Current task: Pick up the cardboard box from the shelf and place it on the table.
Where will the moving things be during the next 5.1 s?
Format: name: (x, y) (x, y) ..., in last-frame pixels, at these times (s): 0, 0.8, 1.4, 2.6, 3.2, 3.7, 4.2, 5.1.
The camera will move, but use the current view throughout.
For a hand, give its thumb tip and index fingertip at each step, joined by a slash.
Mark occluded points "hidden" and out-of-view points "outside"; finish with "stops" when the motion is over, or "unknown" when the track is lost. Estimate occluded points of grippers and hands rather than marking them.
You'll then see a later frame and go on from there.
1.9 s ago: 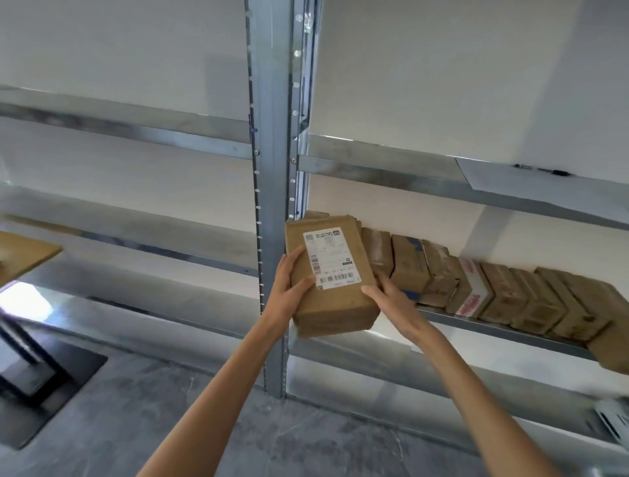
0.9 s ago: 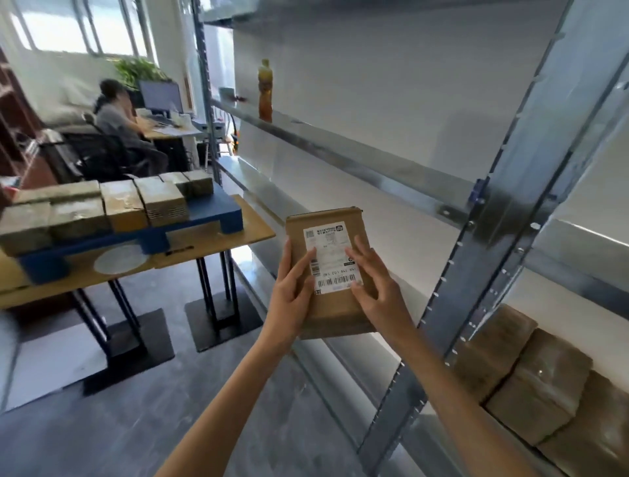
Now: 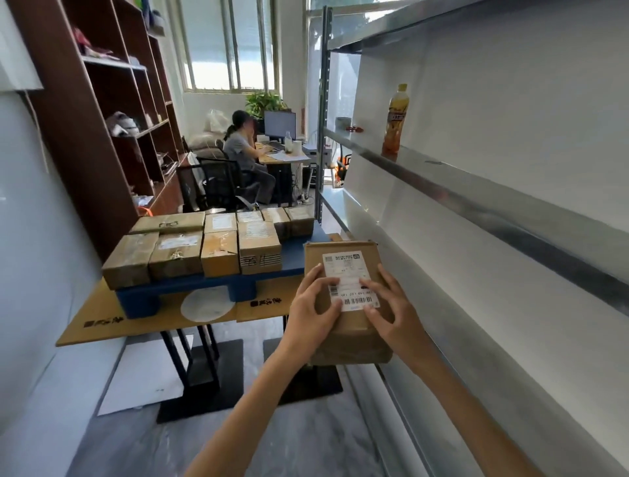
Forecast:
wide cardboard box with white shipping label: (345, 301) (318, 240) (301, 236) (296, 240) stops
left hand: (341, 298)/(340, 279) (315, 231)/(315, 222) (297, 228)/(294, 220) (269, 229)/(266, 221) (339, 237)/(347, 233) outside unknown
right hand: (364, 304)/(363, 277) (326, 233)/(325, 218) (305, 231)/(305, 221) (303, 227)/(304, 217) (360, 253)/(375, 243) outside unknown

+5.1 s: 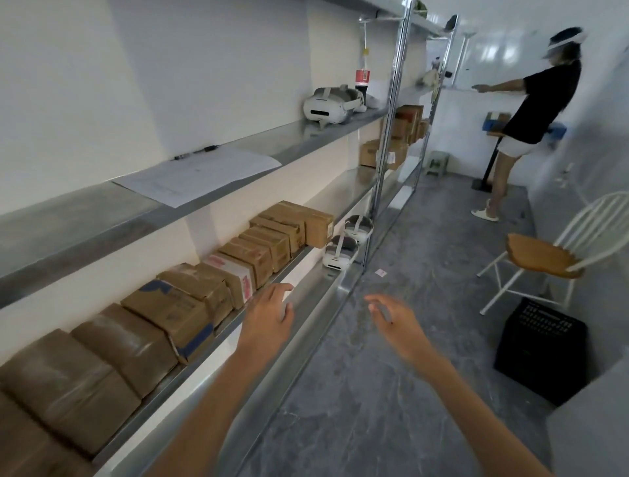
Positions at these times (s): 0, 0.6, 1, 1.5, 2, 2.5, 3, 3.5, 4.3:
long plain cardboard box: (307, 222) (307, 222) (307, 222) (302, 219) (316, 194) (338, 193) (355, 228) (421, 334) outside
left hand: (287, 305)/(290, 292) (316, 237)/(316, 230) (308, 215)/(309, 211) (295, 220)/(293, 217) (322, 182)/(306, 187) (352, 187)/(334, 183) (373, 215)/(354, 216) (464, 352)/(450, 369) outside
right hand: (372, 306)/(364, 301) (365, 222)/(357, 222) (325, 209)/(324, 208) (310, 220)/(309, 206) (333, 182)/(325, 183) (352, 183)/(339, 167) (368, 218)/(349, 202) (447, 311)/(409, 298) outside

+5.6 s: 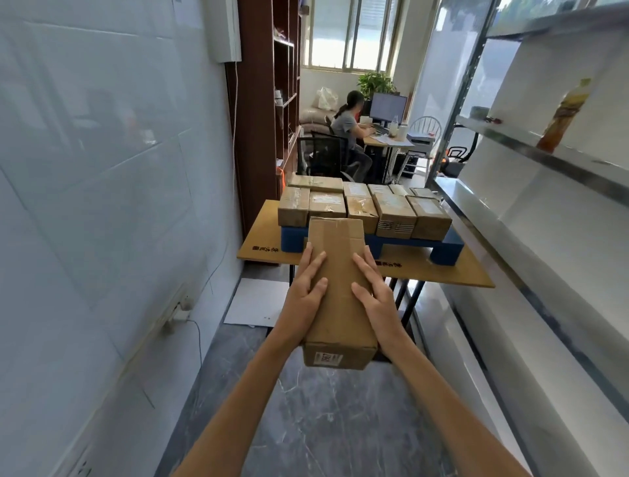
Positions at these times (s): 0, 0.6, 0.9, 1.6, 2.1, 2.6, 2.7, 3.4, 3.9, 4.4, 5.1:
long plain cardboard box: (338, 292) (290, 194) (285, 173) (271, 146) (295, 144) (314, 141) (317, 144) (318, 157) (316, 158) (304, 148) hidden
left hand: (327, 276)/(324, 249) (285, 187)/(287, 172) (287, 170)/(272, 153) (277, 147)/(276, 148) (282, 142)/(278, 149) (296, 144)/(292, 147) (300, 148)/(296, 148) (296, 157)/(295, 152) (298, 155)/(298, 153) (332, 152)/(335, 147) (463, 253)/(491, 252)
right hand: (349, 281)/(353, 254) (301, 191)/(303, 176) (294, 171)/(300, 159) (290, 142)/(301, 139) (311, 136)/(332, 149) (343, 140)/(343, 152) (345, 142)/(344, 151) (342, 156)/(342, 154) (340, 156)/(341, 153) (359, 162)/(363, 158) (472, 330)/(481, 328)

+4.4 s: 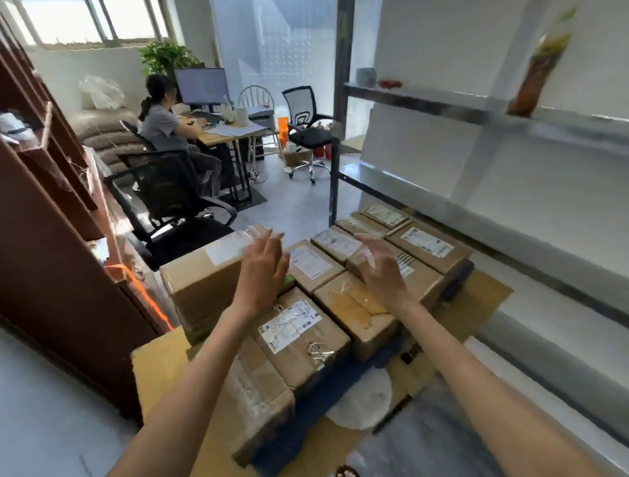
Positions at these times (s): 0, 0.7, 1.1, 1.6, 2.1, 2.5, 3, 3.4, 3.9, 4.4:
left hand: (288, 253)/(281, 235) outside unknown

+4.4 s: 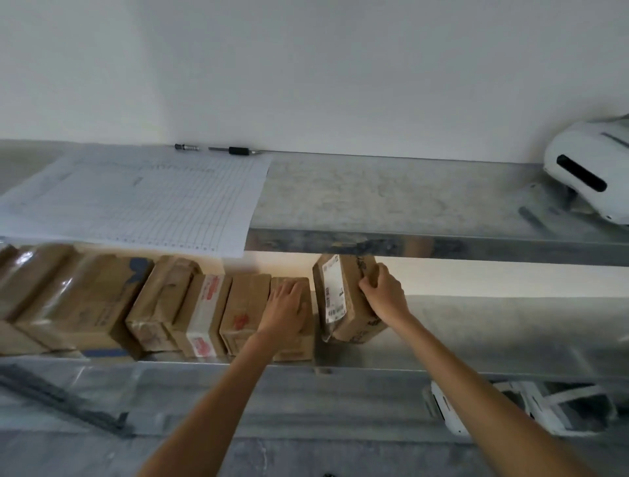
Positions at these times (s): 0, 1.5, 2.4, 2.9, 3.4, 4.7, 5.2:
small labeled cardboard box with black lettering: (348, 298) outside hidden hidden hidden hidden hidden
left hand: (305, 301)/(306, 283) outside unknown
right hand: (362, 277)/(371, 270) outside unknown

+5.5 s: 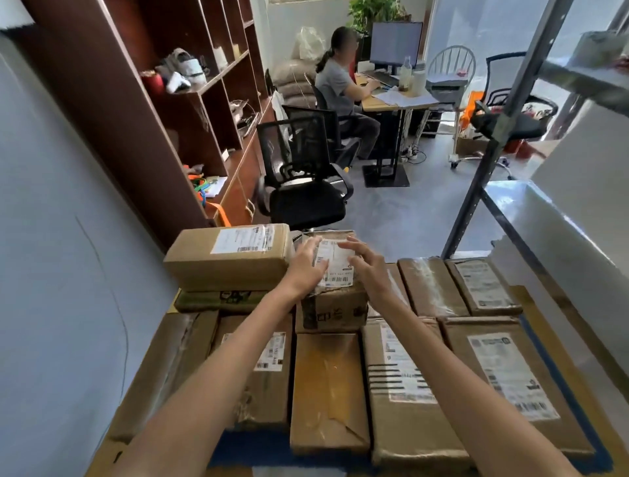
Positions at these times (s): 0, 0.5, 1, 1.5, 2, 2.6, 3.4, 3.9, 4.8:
left hand: (330, 260)/(324, 238) (323, 264)/(319, 241) (349, 259)/(350, 241) (553, 454)/(584, 422) unknown
right hand: (347, 260)/(335, 248) (342, 265)/(331, 254) (401, 283)/(394, 263) outside unknown

